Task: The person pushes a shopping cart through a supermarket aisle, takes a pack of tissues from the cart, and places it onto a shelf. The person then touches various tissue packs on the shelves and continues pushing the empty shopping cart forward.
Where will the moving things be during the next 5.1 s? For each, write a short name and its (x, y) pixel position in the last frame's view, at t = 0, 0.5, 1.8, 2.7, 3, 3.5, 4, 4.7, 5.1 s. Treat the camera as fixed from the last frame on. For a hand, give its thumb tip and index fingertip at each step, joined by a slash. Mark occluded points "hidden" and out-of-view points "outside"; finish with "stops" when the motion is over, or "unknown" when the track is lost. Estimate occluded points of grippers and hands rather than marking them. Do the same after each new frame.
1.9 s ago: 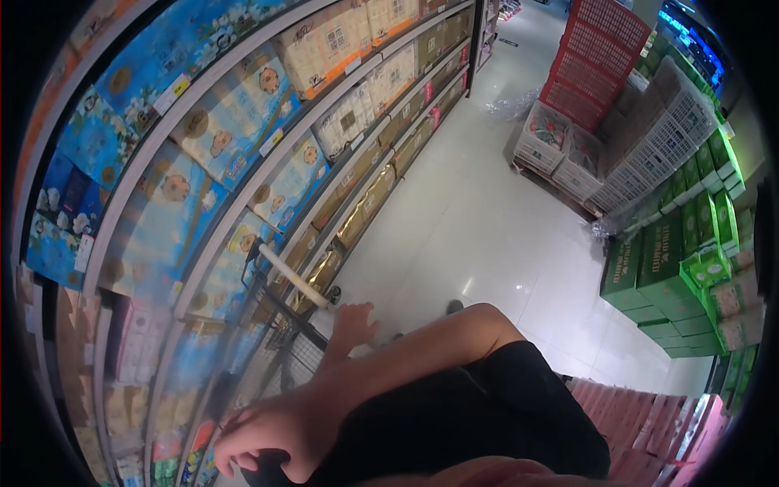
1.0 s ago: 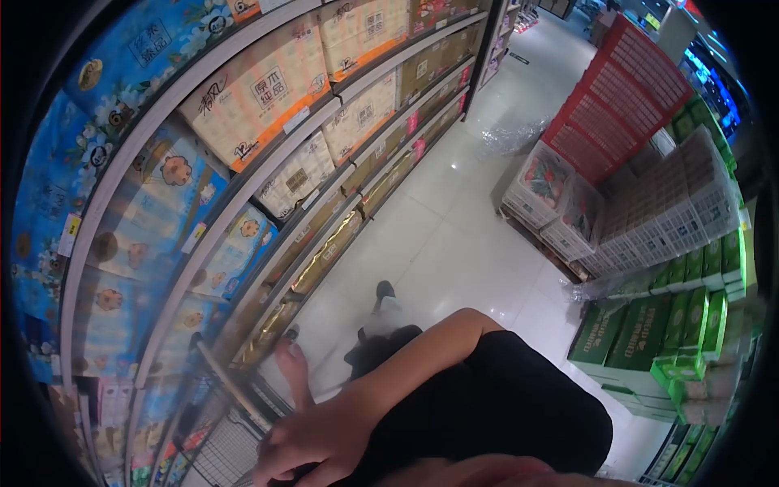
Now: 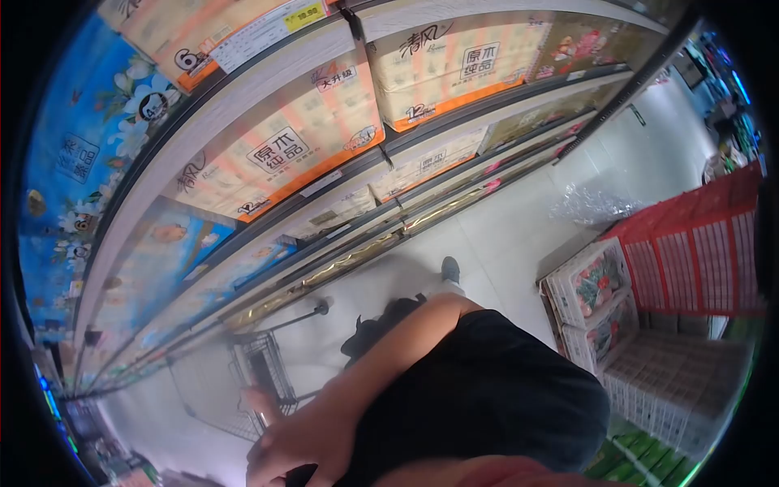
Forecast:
left hand: (246, 380)/(239, 392) (324, 372)/(308, 382) (409, 87)/(397, 96) (290, 197)/(283, 200) (221, 217)/(215, 222) (230, 211)/(222, 215) (236, 200)/(225, 216) (332, 343)/(311, 354) (363, 382)/(356, 396)
right hand: outside (438, 415)/(399, 419) (540, 68)/(539, 68) (452, 138)/(442, 131) (373, 130)/(369, 120) (375, 126)/(377, 129) (395, 132)/(395, 123) (385, 266)/(375, 254) (373, 312)/(358, 291)

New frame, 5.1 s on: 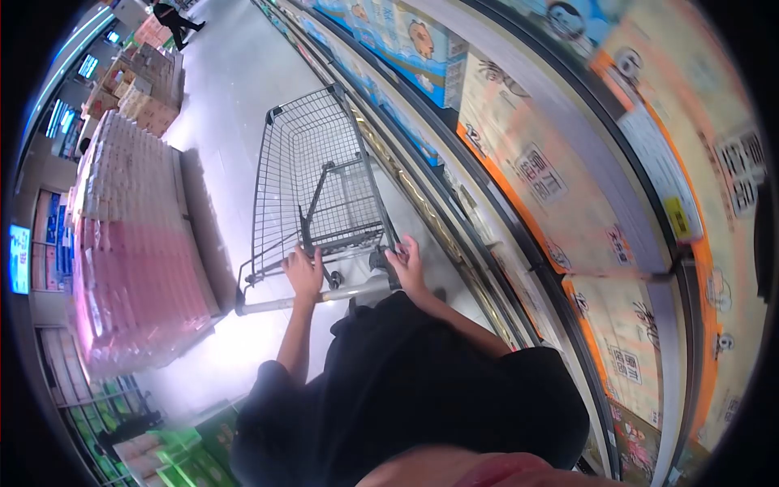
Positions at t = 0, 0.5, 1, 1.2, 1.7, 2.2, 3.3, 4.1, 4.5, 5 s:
metal wire shopping cart: (314, 189) (298, 166) (282, 134) (278, 129) (276, 119) stops
left hand: (317, 250)/(302, 245) (299, 200)/(288, 189) (275, 146)/(270, 143) (266, 135)/(262, 136) (269, 120)/(264, 118) (354, 28)/(351, 19) (362, 37)/(358, 27) (292, 1)/(293, 2) outside (311, 2)/outside
right hand: (387, 254)/(405, 236) (356, 207)/(375, 185) (325, 143)/(332, 124) (314, 131)/(321, 113) (330, 116)/(337, 113) (427, 81)/(432, 85) (427, 116)/(434, 113) (329, 33)/(338, 31) (343, 25)/(352, 26) (339, 32)/(347, 33)

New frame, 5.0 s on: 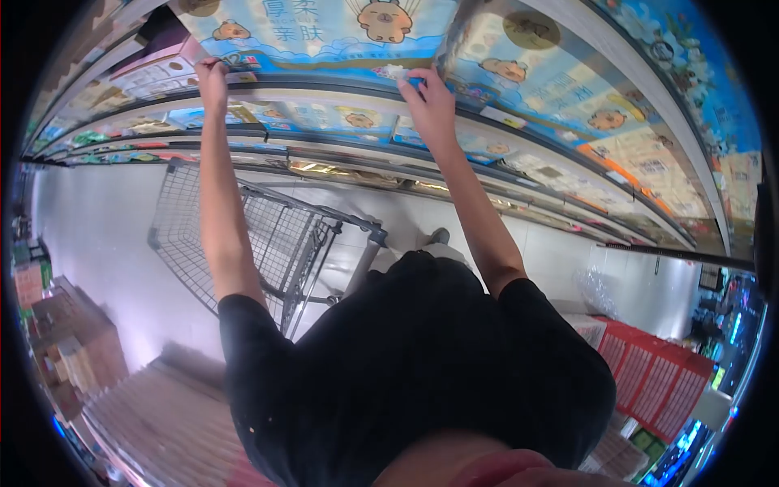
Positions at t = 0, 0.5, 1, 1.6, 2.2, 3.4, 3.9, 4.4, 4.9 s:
metal wire shopping cart: (250, 237) (250, 237) (250, 237) (227, 245) (192, 236) (134, 219) (125, 215) (115, 213) (102, 213)
left hand: (220, 64)/(214, 59) (238, 65)/(225, 58) (259, 230)/(245, 223) (298, 289)/(291, 288) (216, 256)/(208, 254) (135, 222)/(140, 226) (128, 211)/(129, 215) (109, 212)/(106, 210) (101, 213)/(97, 212)
right hand: (403, 84)/(411, 81) (410, 87)/(423, 73) (373, 206)/(378, 189) (305, 232)/(297, 198) (230, 200)/(220, 176) (154, 178)/(148, 169) (141, 171)/(137, 159) (123, 168)/(124, 157) (116, 145)/(120, 138)

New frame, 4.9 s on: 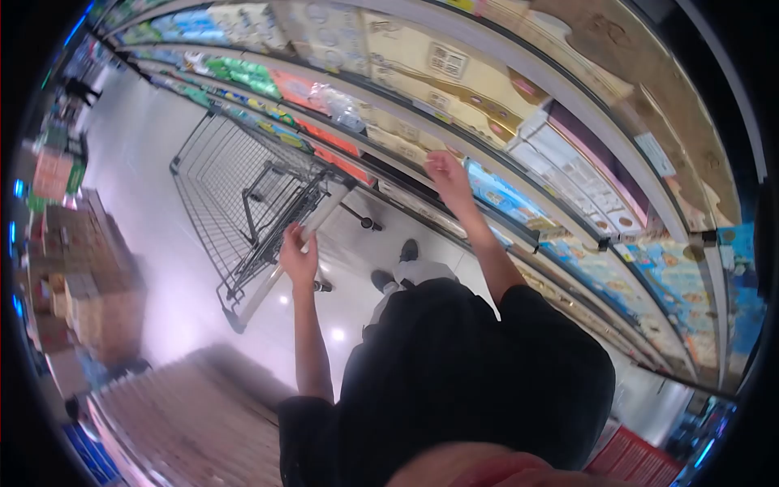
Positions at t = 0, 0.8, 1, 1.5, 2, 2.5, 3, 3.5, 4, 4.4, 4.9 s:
metal wire shopping cart: (253, 201) (238, 189) (238, 189) (238, 189) (238, 189) (238, 189) (214, 187) (190, 158) (178, 126) (174, 113) (144, 91)
left hand: (311, 233)/(297, 225) (374, 65)/(361, 51) (380, 52)/(365, 42) (372, 46)/(365, 42) (380, 56)/(371, 49) (279, 185)/(273, 176) (244, 242)/(242, 238) (217, 186)/(216, 185) (196, 154)/(193, 156) (183, 146)/(183, 148) (230, 63)/(232, 56)
right hand: (425, 168)/(429, 159) (548, 114)/(566, 100) (543, 113)/(563, 99) (541, 114)/(566, 102) (536, 103)/(559, 98) (388, 146)/(392, 142) (303, 159)/(314, 146) (259, 124)/(269, 117) (286, 113)/(289, 118) (268, 61)/(272, 57) (264, 51)/(271, 42)

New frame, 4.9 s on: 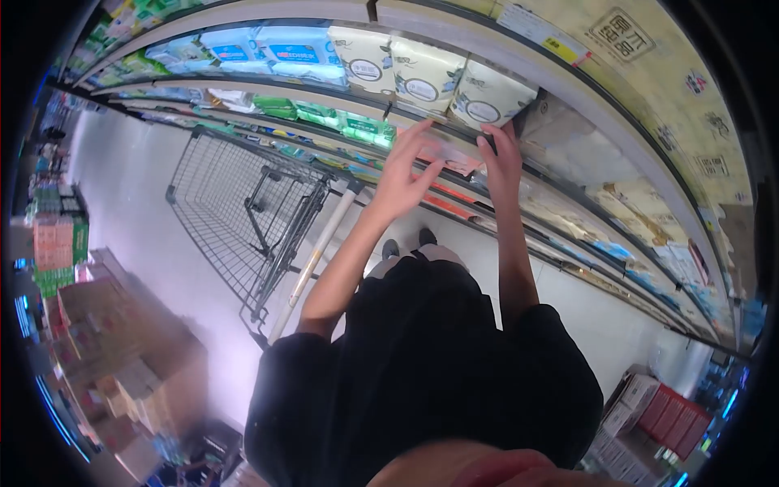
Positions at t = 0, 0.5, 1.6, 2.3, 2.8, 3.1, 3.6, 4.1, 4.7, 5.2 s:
metal wire shopping cart: (253, 219) (253, 219) (196, 190) (162, 191) (115, 213) (112, 201) (109, 168) (108, 150) (106, 140) (111, 143)
left hand: (434, 161)/(433, 146) (464, 142)/(461, 127) (309, 206)/(304, 200) (234, 284)/(229, 284) (179, 244)/(182, 249) (158, 227)/(163, 234) (140, 208)/(142, 215) (127, 196)/(129, 201) (121, 186)/(122, 188) (116, 175)/(120, 178)
right hand: (478, 140)/(484, 124) (478, 138)/(479, 129) (354, 162)/(354, 151) (285, 159)/(285, 145) (210, 156)/(206, 146) (191, 151)/(197, 147) (166, 142)/(172, 137) (148, 135)/(152, 131) (137, 129)/(142, 125) (123, 148)/(122, 144)

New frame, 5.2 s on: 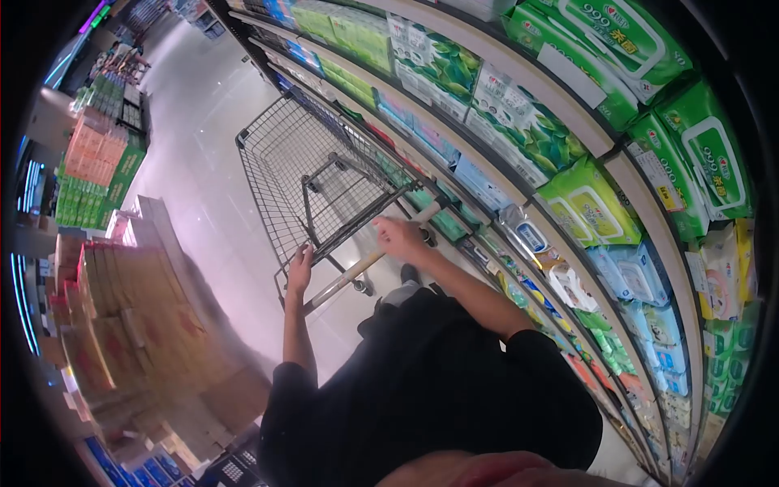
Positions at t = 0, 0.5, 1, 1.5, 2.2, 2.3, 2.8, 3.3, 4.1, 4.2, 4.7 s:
metal wire shopping cart: (319, 183) (333, 214) (355, 279) (385, 290) (448, 344) (461, 354) (494, 418) (523, 441) (557, 466) (567, 462) (577, 466)
left hand: (312, 249)/(307, 246) (333, 274)/(320, 255) (367, 330)/(354, 301) (365, 294)/(367, 267) (366, 294)/(360, 257) (374, 312)/(372, 275) (409, 364)/(425, 338) (502, 377)/(518, 351) (556, 419)/(573, 408) (563, 421)/(580, 410) (578, 423)/(594, 412)
right hand: (379, 237)/(376, 225) (356, 286)/(365, 264) (391, 339)/(406, 323) (460, 378)/(472, 375) (431, 395)/(443, 401) (438, 406)/(449, 413) (449, 426)/(444, 445) (460, 421)/(461, 438) (502, 459)/(490, 464) (511, 460)/(499, 464) (537, 467)/(529, 471)

